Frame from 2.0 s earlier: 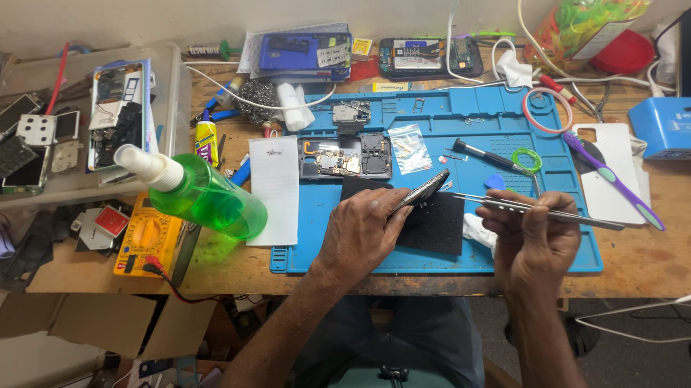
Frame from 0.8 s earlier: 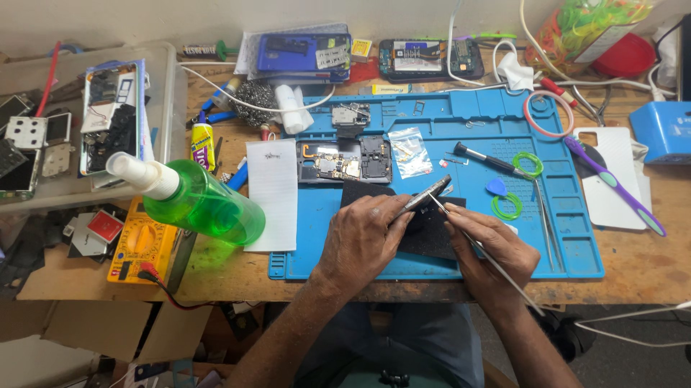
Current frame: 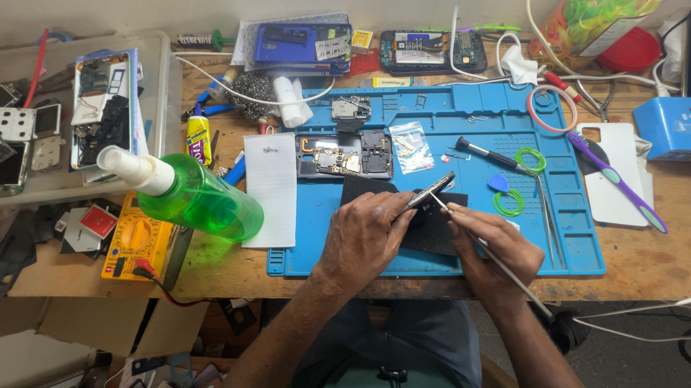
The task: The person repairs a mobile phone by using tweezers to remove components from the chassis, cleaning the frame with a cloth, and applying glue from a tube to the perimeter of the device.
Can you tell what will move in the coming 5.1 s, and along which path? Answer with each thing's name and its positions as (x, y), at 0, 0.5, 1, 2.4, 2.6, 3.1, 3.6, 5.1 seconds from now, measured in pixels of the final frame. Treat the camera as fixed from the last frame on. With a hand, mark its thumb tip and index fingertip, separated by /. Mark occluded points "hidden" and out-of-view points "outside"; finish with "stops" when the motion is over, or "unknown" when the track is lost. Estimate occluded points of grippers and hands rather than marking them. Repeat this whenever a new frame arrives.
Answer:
long metal scalpel tool: (489, 253) (488, 256) (474, 261) (475, 263) (475, 263) (479, 264) (518, 249) (495, 249)
right hand: (447, 229)/(453, 218) (448, 228)/(454, 217) (443, 229)/(451, 220) (437, 237)/(442, 227) (439, 238)/(443, 227) (440, 238)/(447, 228) (455, 230)/(459, 219) (439, 225)/(442, 219)

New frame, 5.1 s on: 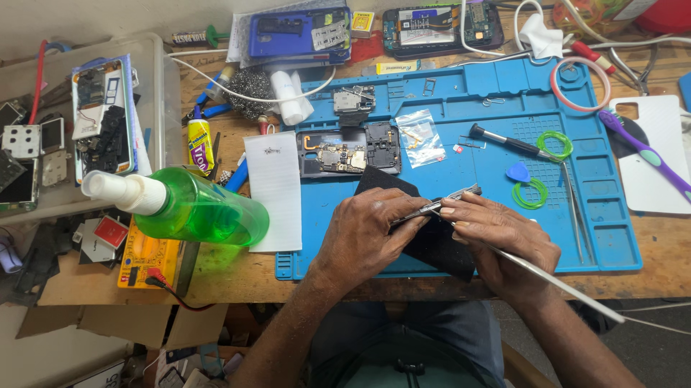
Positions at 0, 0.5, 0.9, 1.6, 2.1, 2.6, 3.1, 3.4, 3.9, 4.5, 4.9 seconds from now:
long metal scalpel tool: (518, 261) (506, 274) (504, 276) (493, 283) (501, 280) (547, 258) (533, 276) (520, 277) (506, 278) (500, 279) (493, 283)
right hand: (453, 231)/(456, 226) (445, 234)/(454, 230) (447, 238)/(454, 234) (444, 245)/(448, 240) (449, 239)/(454, 238) (476, 232)/(480, 227) (475, 231)/(484, 223) (465, 235)/(474, 225) (460, 234)/(465, 226) (451, 239)/(458, 230) (451, 239)/(458, 233)

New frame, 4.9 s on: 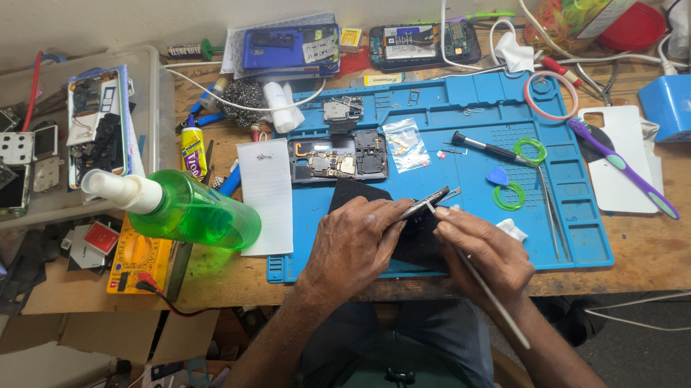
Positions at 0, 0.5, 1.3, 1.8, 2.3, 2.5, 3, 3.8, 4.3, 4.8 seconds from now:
long metal scalpel tool: (475, 273) (475, 271) (497, 267) (483, 273) (480, 276) (483, 272) (480, 276) (492, 278) (486, 271) (494, 267)
left hand: (401, 224)/(410, 205) (402, 223)/(412, 204) (413, 225)/(418, 199) stops
right hand: (436, 235)/(442, 227) (433, 236)/(440, 230) (447, 231)/(457, 224) (439, 235)/(449, 229) (439, 234)/(449, 229) (440, 233)/(450, 228) (441, 233)/(451, 228) (449, 232)/(458, 226) (445, 228)/(456, 223) (442, 229)/(451, 222)

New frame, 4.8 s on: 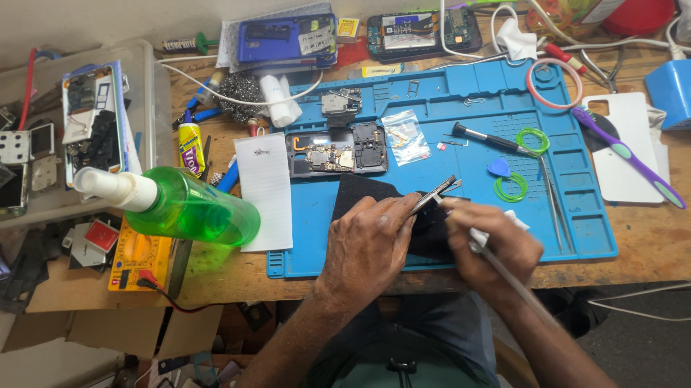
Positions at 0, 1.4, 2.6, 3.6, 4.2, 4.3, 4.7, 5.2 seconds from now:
opened phone chassis: (423, 202) (397, 210) (382, 234) stops
long metal scalpel tool: (494, 262) (580, 173) stops
small white cleaning cloth: (510, 223) (427, 218) (506, 245) (514, 213) stops
clear zip bag of small parts: (406, 138) (406, 138) (406, 138) (407, 138) (399, 135) (396, 146) (400, 132) (378, 150)
left hand: (412, 220)/(416, 195) (396, 229)/(392, 217) (385, 219)/(381, 204) (399, 110)/(404, 101) (402, 113)/(398, 118) (403, 114)/(400, 122) (400, 110)/(398, 120) (388, 127)/(385, 104)
right hand: (441, 224)/(449, 217) (427, 215)/(444, 211) (473, 204)/(459, 190) (419, 111)/(416, 102) (417, 127)/(412, 118) (416, 127)/(413, 118) (416, 128)/(419, 113) (540, 100)/(541, 88)

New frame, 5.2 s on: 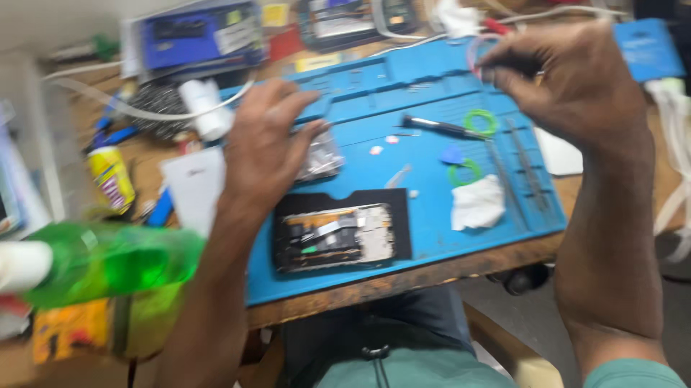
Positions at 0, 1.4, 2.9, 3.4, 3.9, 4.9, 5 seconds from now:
opened phone chassis: (335, 237) (345, 232) (342, 235) (341, 232) (346, 236) (351, 235) (352, 234)
long metal scalpel tool: (528, 168) (528, 168) (478, 161) (518, 148) (455, 196) (428, 218) (430, 210)
left hand: (326, 131)/(318, 104) (345, 268)/(345, 223) (338, 271)/(341, 224) (336, 269)/(339, 224) (341, 272)/(341, 224) stops
right hand: (487, 82)/(488, 68) (514, 200)/(515, 163) (445, 194)/(442, 173) (542, 174)/(542, 147) (419, 205)/(412, 196) (392, 221)/(390, 213) (391, 219)/(389, 213)

